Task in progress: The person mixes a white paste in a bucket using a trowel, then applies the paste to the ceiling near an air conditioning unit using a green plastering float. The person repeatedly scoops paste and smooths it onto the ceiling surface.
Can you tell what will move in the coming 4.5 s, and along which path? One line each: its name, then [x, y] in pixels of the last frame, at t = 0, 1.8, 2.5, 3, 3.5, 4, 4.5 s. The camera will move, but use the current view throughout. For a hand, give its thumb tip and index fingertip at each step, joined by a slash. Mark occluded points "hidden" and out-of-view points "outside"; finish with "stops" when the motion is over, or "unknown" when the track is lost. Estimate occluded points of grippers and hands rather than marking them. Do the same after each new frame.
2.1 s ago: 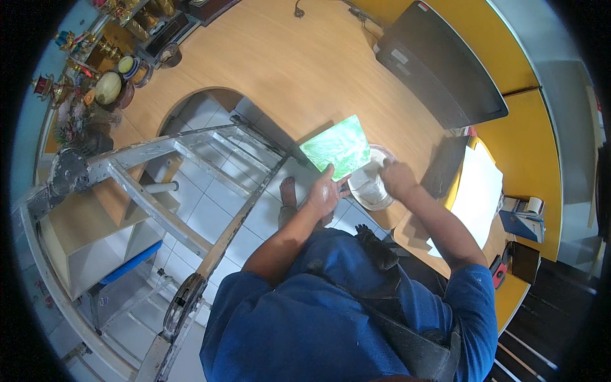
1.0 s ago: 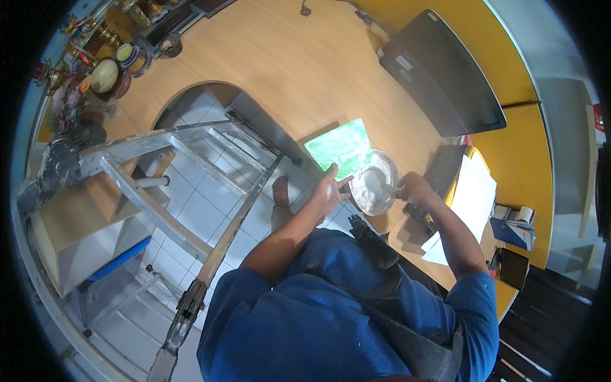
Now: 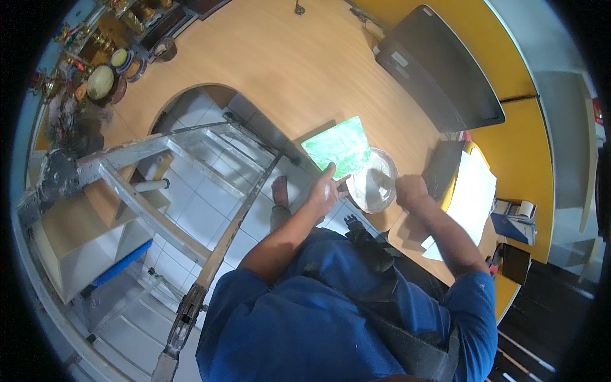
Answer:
metal putty knife: [390, 182] [394, 181] [386, 172] [381, 171] [401, 181] [380, 214] [384, 217]
right hand: [402, 193]/[404, 191] [407, 190]/[407, 188] [394, 177]/[393, 175] [392, 180]/[392, 179] [410, 193]/[409, 187] [386, 235]/[385, 222] [393, 237]/[395, 225]

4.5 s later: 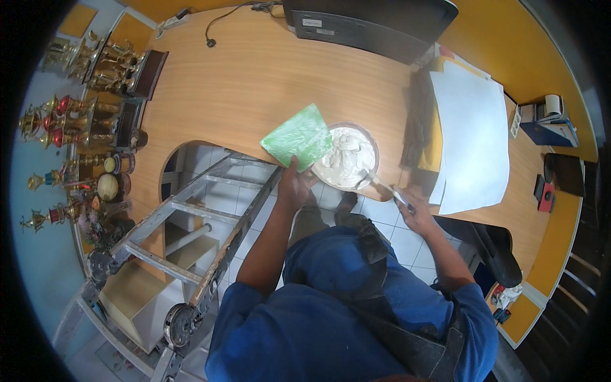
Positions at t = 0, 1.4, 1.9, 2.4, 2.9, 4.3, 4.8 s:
green plastic plastering float: [298, 138] [293, 155] [303, 154] [307, 146] [282, 138] hidden hidden
small bucket of white paste: [345, 158] [345, 158] [345, 158] [338, 165] [320, 173] [195, 152] [185, 172]
metal putty knife: [380, 185] [362, 138] [346, 116] [346, 116] [349, 122] [253, 82] [211, 100]
left hand: [294, 156]/[302, 147] [277, 165]/[287, 160] [289, 166]/[300, 159] [299, 161]/[305, 163] [274, 153]/[287, 152] outside unknown
right hand: [399, 203]/[396, 189] [371, 144]/[374, 132] [354, 92]/[352, 103] [336, 113]/[339, 125] [329, 120]/[322, 128] [227, 82]/[217, 91] [192, 107]/[182, 122]

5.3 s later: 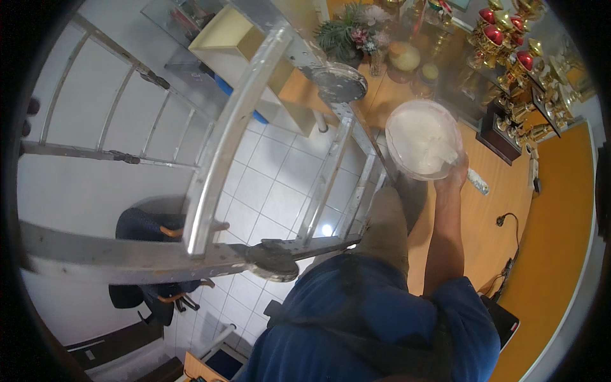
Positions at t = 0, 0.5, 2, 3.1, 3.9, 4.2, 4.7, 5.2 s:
green plastic plastering float: hidden hidden hidden hidden hidden [63, 86] [67, 90] [69, 74]
small bucket of white paste: [424, 139] [433, 116] [447, 107] [424, 69] outside outside outside hidden
metal putty knife: [467, 172] [482, 136] [488, 113] [472, 72] [506, 18] [523, 0] hidden hidden
right hand: [464, 150]/[452, 140] [475, 120]/[462, 114] [477, 99]/[462, 100] [458, 55]/[440, 58] outside/[449, 3] outside outside unknown

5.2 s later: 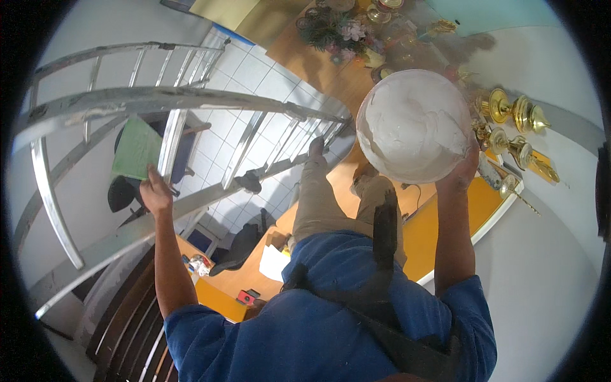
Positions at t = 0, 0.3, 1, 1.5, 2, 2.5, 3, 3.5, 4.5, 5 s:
green plastic plastering float: [136, 149] [140, 146] [126, 170] [225, 125] [223, 116] [254, 130] [264, 123] [270, 132] [143, 342] hidden
small bucket of white paste: [414, 126] [404, 142] [411, 197] [431, 210] [441, 220] [446, 205] [449, 214] [449, 208] [447, 202] [456, 213]
metal putty knife: [481, 165] [478, 171] [461, 223] [473, 236] [472, 236] [480, 230] [479, 235] [481, 231] [484, 229] [492, 252]
left hand: [151, 164]/[161, 180] [156, 162]/[164, 171] [155, 176]/[157, 169] [236, 141]/[239, 145] [234, 129]/[237, 137] [262, 148]/[264, 154] [271, 140]/[271, 144] [278, 148]/[278, 152] [174, 349]/[168, 349] unknown
right hand: [466, 131]/[453, 113] [470, 139]/[450, 120] [461, 196]/[447, 172] [464, 214]/[462, 195] [475, 222]/[468, 204] [480, 212]/[472, 195] [481, 219]/[475, 200] [483, 213]/[474, 194] [486, 221]/[482, 193] [498, 241]/[490, 211]

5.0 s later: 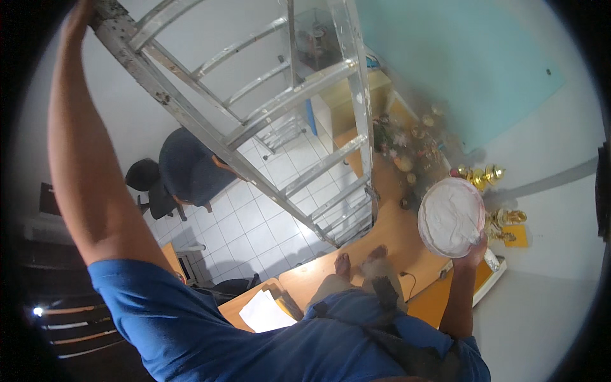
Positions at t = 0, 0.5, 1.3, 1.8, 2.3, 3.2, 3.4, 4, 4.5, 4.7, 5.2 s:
green plastic plastering float: hidden hidden [105, 12] [116, 6] outside [107, 10] [84, 44] outside outside outside [166, 29]
small bucket of white paste: [452, 218] [451, 208] outside outside outside hidden outside [224, 21] [227, 47] [225, 45] outside
metal putty knife: [481, 244] [483, 235] [507, 14] hidden hidden hidden hidden outside outside outside outside
right hand: [482, 229]/[473, 215] [487, 220]/[475, 205] [493, 26]/[472, 23] outside outside unknown

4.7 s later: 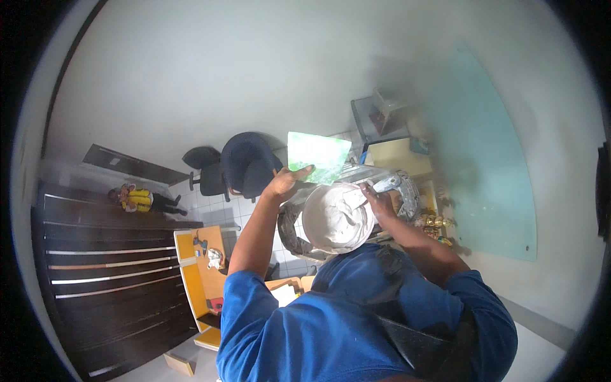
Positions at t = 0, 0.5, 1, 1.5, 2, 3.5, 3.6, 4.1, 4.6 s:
green plastic plastering float: [318, 157] [293, 156] hidden hidden hidden hidden hidden hidden [294, 169]
left hand: [311, 168]/[310, 168] [274, 163]/[289, 170] [283, 168]/[287, 169] [277, 169]/[284, 168] [282, 169]/[287, 170] [285, 167]/[293, 177] [285, 168]/[293, 177] [281, 170]/[290, 182] [277, 170]/[291, 178]
right hand: [361, 193]/[360, 186] [437, 198]/[431, 189] unknown

